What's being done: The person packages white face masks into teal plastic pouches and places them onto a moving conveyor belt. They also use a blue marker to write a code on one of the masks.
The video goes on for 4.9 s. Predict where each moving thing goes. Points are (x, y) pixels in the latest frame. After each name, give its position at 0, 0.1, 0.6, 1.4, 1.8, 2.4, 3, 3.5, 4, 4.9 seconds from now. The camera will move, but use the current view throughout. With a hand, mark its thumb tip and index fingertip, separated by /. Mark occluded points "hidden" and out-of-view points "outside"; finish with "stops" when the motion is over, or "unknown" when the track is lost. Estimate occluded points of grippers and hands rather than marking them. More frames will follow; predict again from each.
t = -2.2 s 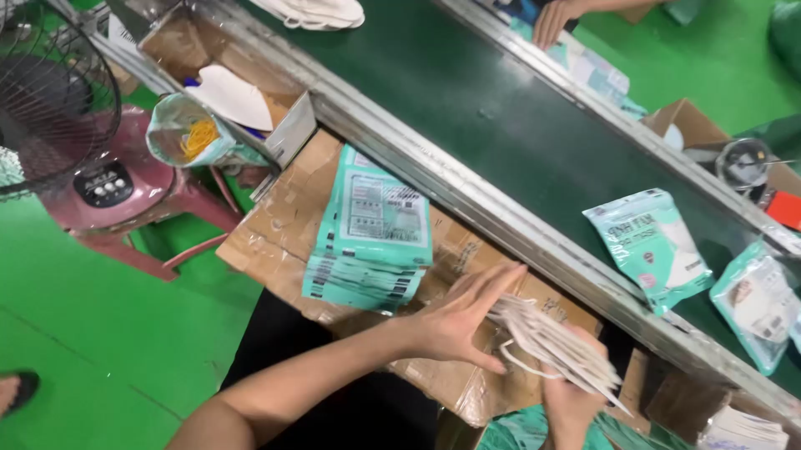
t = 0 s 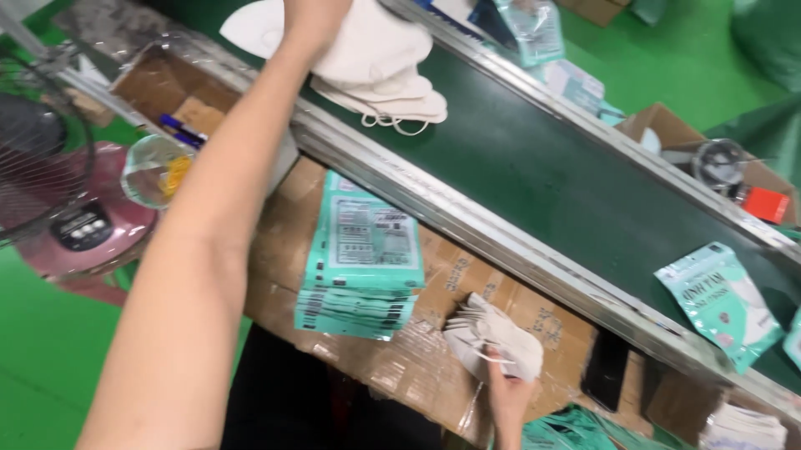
stack of white face masks: (493, 337) (494, 337) (481, 337) (501, 334) (440, 300) (433, 347) (454, 366) (455, 332) (489, 297) (478, 405)
teal plastic mask pouch: (369, 238) (369, 238) (369, 238) (369, 238) (362, 235) (408, 272) (454, 261) (459, 254) (483, 270) (481, 398)
right hand: (492, 350)/(500, 342) (497, 349)/(504, 342) (468, 353)/(502, 329) (511, 346)/(521, 329) (467, 308)/(472, 297) (447, 336)/(458, 330) (474, 344)/(512, 324) (461, 364)/(464, 349) (503, 353)/(513, 334) (552, 382)/(553, 382)

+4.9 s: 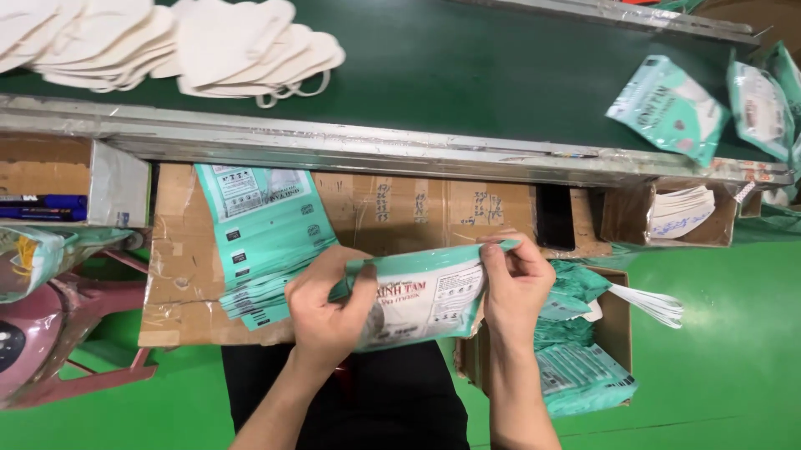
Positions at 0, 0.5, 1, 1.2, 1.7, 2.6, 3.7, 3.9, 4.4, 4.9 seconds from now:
teal plastic mask pouch: (423, 294) (410, 288) (584, 120) (534, 133) stops
stack of white face masks: (254, 50) (254, 50) (298, 43) (369, 99) (406, 227) (401, 283) (392, 211) (395, 209) (385, 206) (394, 210)
single white face mask: hidden hidden hidden hidden hidden hidden (441, 235) (441, 236) (505, 212) (459, 217)
left hand: (366, 266)/(367, 264) (400, 271)/(397, 268) (316, 79)/(313, 40) (378, 122)/(388, 95) (418, 268)/(380, 192) (390, 303)/(399, 289) (396, 236)/(397, 221) (396, 235)/(397, 220) (391, 233)/(394, 219) (400, 241)/(406, 225)
right hand: (486, 245)/(487, 245) (448, 269)/(449, 266) (530, 156)/(551, 131) (493, 197)/(514, 161) (416, 265)/(459, 196) (440, 244)/(434, 231) (500, 234)/(488, 224) (490, 237)/(483, 231) (548, 230)/(548, 230) (489, 237)/(504, 211)

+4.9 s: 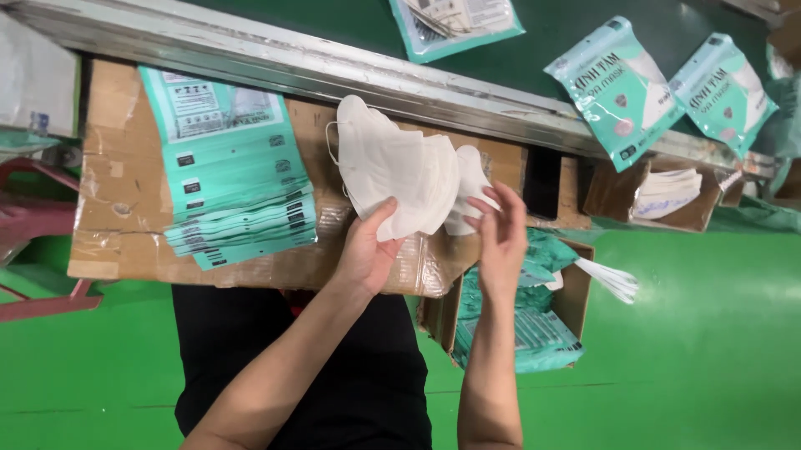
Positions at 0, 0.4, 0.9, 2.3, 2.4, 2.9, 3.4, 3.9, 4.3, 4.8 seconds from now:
stack of white face masks: (396, 169) (417, 188) (417, 194) (408, 243) (411, 239) (433, 204) (455, 217) (451, 218) (426, 183) outside
left hand: (392, 204)/(398, 188) (402, 217)/(419, 206) (403, 223)/(421, 213) (407, 267)/(384, 189) (400, 259)/(390, 202) (411, 221)/(437, 213) (433, 238)/(455, 235) (429, 240)/(452, 232) (401, 231)/(414, 215) (238, 273)/(225, 247)
right hand: (485, 212)/(505, 187) (456, 217)/(463, 193) (461, 220)/(461, 204) (405, 261)/(444, 203) (400, 262)/(439, 205) (466, 247)/(483, 212) (484, 245)/(493, 227) (489, 236)/(488, 224) (449, 221)/(459, 185) outside

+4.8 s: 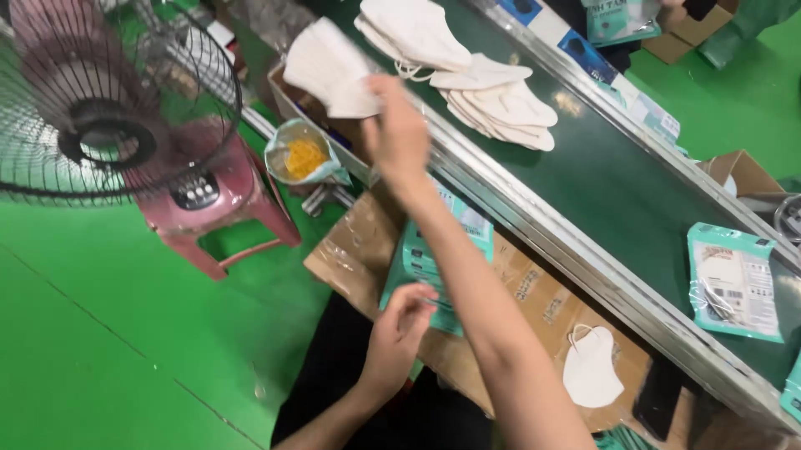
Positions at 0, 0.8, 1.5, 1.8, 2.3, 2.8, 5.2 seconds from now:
stack of white face masks: (332, 69) (304, 104) stops
stack of white face masks: (498, 103) (543, 117) (542, 336) (529, 340) (524, 349) (571, 335) hidden
teal plastic mask pouch: (451, 231) (451, 231) (451, 231) (451, 231) (451, 231) (451, 206) (484, 206)
left hand: (429, 312)/(431, 290) (540, 137)/(549, 123) (502, 343)/(513, 313) (513, 369)/(525, 296) (501, 346)/(510, 298) (446, 224)/(454, 214) (489, 272)/(458, 235)
right hand: (372, 120)/(377, 88) (560, 320)/(561, 307) (521, 361)/(579, 328) (518, 359)/(591, 330) (522, 362)/(544, 342) (594, 347)/(595, 336) unknown

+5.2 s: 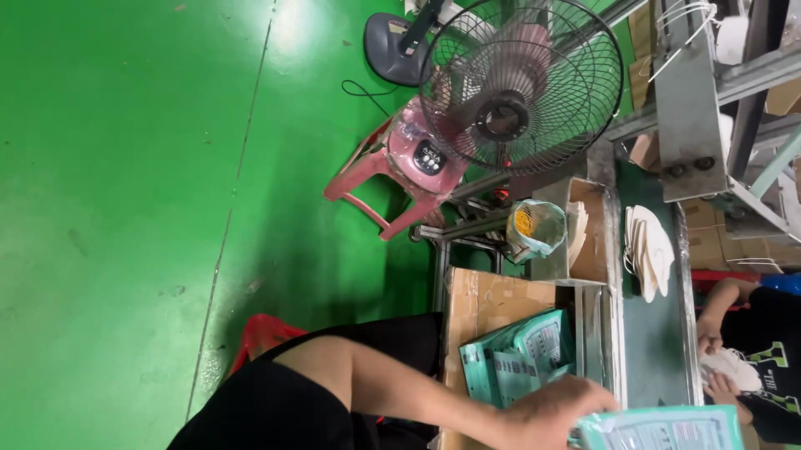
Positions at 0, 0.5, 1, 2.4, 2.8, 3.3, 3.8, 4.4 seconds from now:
stack of white face masks: hidden (619, 436) outside hidden hidden hidden hidden hidden
teal plastic mask pouch: (657, 430) (643, 429) outside outside outside outside stops
stack of white face masks: (648, 252) (648, 252) (648, 252) (648, 252) (716, 377) outside outside outside
left hand: outside/(607, 415) outside/(568, 422) outside outside (680, 379)/(729, 389) outside outside outside

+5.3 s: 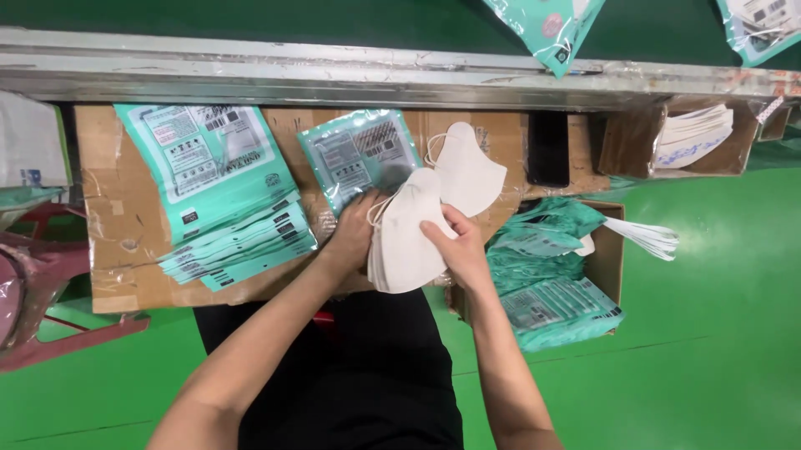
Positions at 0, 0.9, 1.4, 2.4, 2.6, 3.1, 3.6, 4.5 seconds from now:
stack of white face masks: outside outside outside outside outside outside outside (33, 103)
stack of white face masks: (408, 234) (443, 235) (417, 209) (402, 250) (404, 260) (400, 256) hidden hidden
teal plastic mask pouch: (360, 156) (433, 150) (349, 144) (416, 230) (418, 241) (428, 235) (484, 12) outside
left hand: (386, 230)/(397, 202) (382, 215)/(347, 173) (390, 211)/(379, 197) (363, 219)/(361, 212) (358, 225)/(356, 218) (385, 241)/(380, 223) outside outside
right hand: (429, 225)/(430, 209) (461, 222)/(470, 205) (440, 229)/(430, 214) (481, 207)/(490, 190) (485, 203)/(488, 199) (460, 221)/(462, 211) (496, 60)/(512, 40) outside

